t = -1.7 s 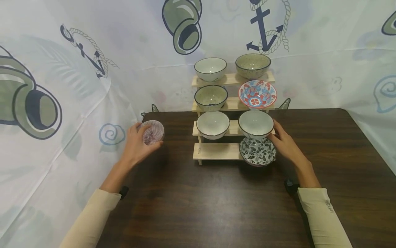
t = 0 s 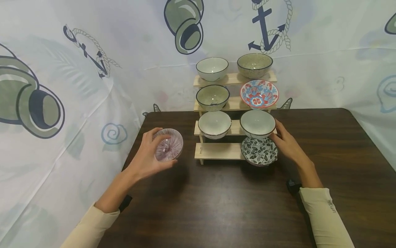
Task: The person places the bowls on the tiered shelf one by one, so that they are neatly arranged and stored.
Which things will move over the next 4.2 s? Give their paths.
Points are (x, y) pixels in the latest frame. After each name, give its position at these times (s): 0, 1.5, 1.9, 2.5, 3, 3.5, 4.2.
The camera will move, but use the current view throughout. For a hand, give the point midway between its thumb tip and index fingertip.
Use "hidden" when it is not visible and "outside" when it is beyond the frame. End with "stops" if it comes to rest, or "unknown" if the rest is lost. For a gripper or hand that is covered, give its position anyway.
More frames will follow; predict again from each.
small purple striped bowl: (168, 145) (186, 154) (192, 156) (200, 158) (206, 156) (210, 156) (214, 156)
left hand: (169, 150) (186, 161) (192, 163) (201, 165) (205, 163) (210, 162) (214, 161)

